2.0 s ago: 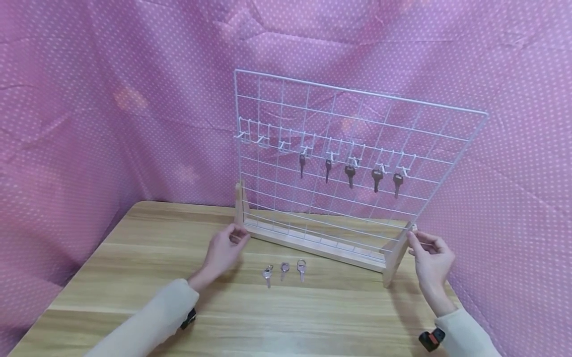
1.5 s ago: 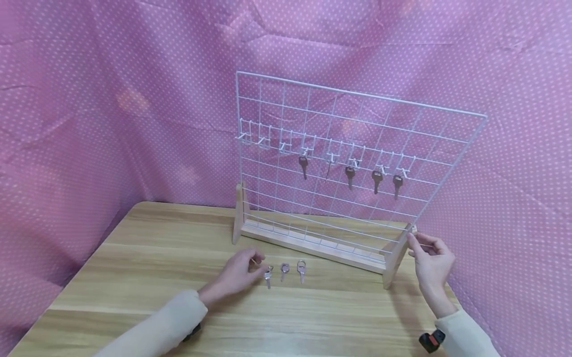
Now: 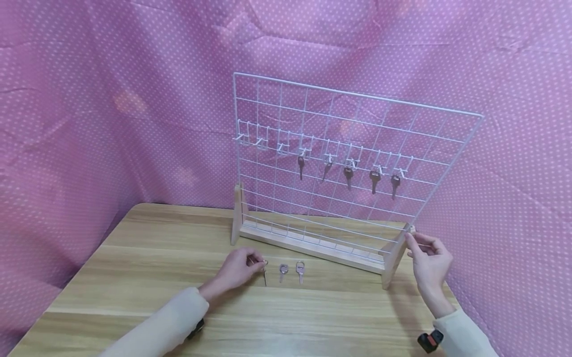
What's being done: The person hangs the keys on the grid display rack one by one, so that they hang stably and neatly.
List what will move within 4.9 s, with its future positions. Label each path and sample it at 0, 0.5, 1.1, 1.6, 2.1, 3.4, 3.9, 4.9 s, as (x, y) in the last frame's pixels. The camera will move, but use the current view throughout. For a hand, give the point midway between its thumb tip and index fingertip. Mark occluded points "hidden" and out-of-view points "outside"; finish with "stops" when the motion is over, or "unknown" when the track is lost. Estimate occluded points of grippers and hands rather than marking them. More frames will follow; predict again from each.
small metal key on a ring: (265, 273) (269, 248) (271, 214) (274, 188) (275, 166) (278, 160) stops
left hand: (260, 264) (263, 242) (266, 203) (269, 178) (271, 156) (278, 240) (282, 265) (282, 273)

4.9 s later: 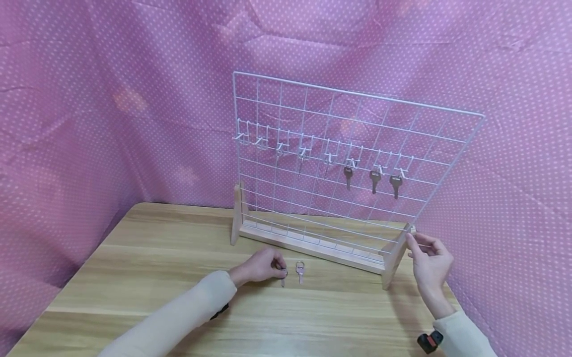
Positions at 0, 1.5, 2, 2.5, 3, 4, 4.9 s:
small metal key on a ring: (283, 276) (287, 273) (279, 246) (267, 208) (255, 164) (259, 158) (256, 157)
left hand: (282, 273) (282, 268) (276, 244) (261, 205) (249, 160) (253, 153) (266, 203)

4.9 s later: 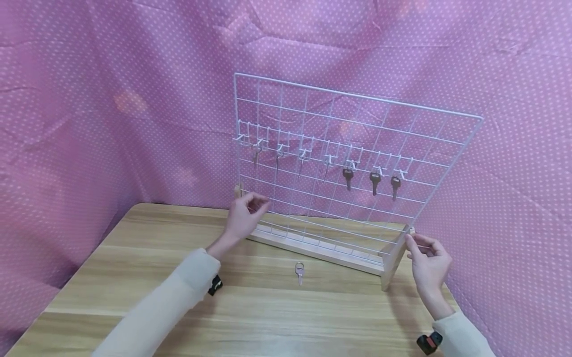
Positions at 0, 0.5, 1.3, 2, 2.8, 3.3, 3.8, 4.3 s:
small metal key on a ring: (299, 272) (299, 272) (300, 273) (300, 276) (289, 257) (269, 219) (234, 162) (233, 148)
left hand: (266, 203) (288, 245) (297, 263) (296, 268) (286, 247) (264, 208) (229, 151) (227, 137)

